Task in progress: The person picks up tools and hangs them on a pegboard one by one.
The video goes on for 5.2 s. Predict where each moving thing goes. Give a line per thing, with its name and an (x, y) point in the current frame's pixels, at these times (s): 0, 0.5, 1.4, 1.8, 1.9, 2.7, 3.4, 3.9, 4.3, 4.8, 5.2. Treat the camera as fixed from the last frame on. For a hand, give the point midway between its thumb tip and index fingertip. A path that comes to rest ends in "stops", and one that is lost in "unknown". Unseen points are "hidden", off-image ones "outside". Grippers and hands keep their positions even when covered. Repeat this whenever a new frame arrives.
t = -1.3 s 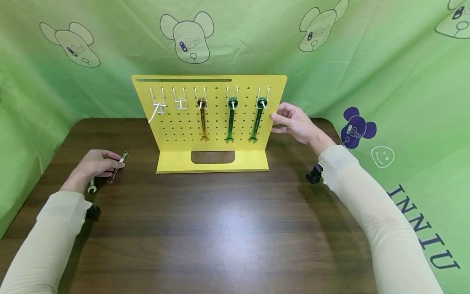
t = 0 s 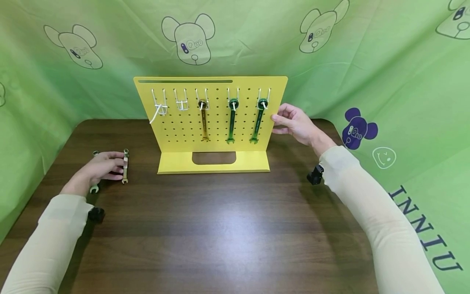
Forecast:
small silver wrench with white label: (126, 167) (136, 165) (154, 160) (165, 157) (168, 155) (184, 140) (184, 133) (185, 130) (186, 126) (183, 121) (184, 119)
left hand: (139, 158) (152, 159) (170, 154) (181, 150) (183, 147) (199, 133) (199, 124) (201, 122) (203, 128) (202, 135) (204, 134)

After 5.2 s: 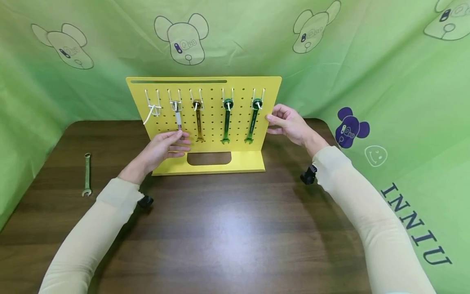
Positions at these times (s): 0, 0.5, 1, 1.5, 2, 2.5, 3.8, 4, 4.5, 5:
long silver combination wrench: (87, 175) (87, 175) (87, 175) (87, 175) (87, 175) (87, 175) (86, 175) (86, 176) (93, 169) (126, 152)
left hand: (199, 135) (201, 132) (201, 134) (188, 143) (123, 149) (100, 162) (100, 169) (100, 168) (107, 163) (138, 149)

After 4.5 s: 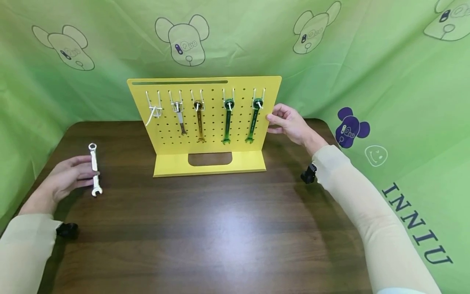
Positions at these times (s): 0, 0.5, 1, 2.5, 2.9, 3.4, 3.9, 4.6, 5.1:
long silver combination wrench: (95, 170) (127, 153) (144, 152) (153, 153) (154, 148) (155, 139) (157, 135) (160, 130) (160, 129)
left hand: (108, 163) (140, 150) (156, 151) (166, 149) (169, 149) (170, 150) (172, 146) (178, 145) (178, 142)

